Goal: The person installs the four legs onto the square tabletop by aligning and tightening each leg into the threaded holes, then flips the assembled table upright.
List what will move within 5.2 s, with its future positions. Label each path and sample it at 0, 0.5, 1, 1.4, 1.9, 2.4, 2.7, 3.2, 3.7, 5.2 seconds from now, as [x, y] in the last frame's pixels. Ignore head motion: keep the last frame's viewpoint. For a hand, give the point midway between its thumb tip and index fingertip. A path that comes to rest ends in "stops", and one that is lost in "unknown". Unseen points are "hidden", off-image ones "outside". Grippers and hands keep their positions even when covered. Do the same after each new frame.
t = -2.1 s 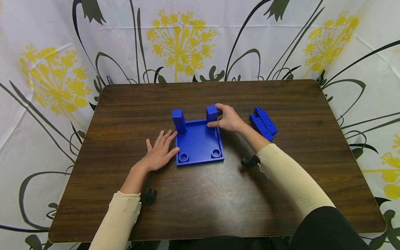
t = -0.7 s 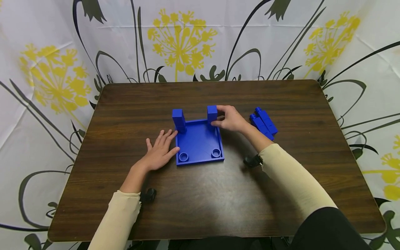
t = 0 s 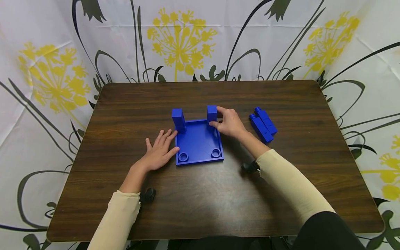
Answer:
blue square table leg: [261, 128] [261, 128] [261, 128] [261, 128] [261, 128] [258, 127] [255, 129] [257, 133] [255, 133] [191, 139]
right hand: [203, 120] [203, 119] [203, 119] [204, 119] [243, 125] [250, 130] [249, 133] [251, 136] [251, 136] [181, 138]

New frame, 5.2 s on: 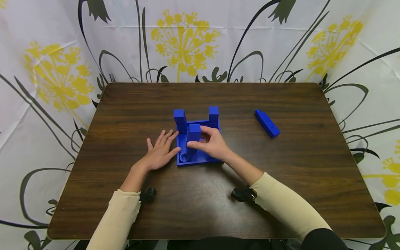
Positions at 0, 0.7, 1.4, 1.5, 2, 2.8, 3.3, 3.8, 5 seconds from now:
blue square table leg: [193, 139] [181, 149] stops
right hand: [182, 139] [170, 150] [171, 148] [171, 147] [170, 148] [170, 152] [168, 151] [170, 148] [171, 151]

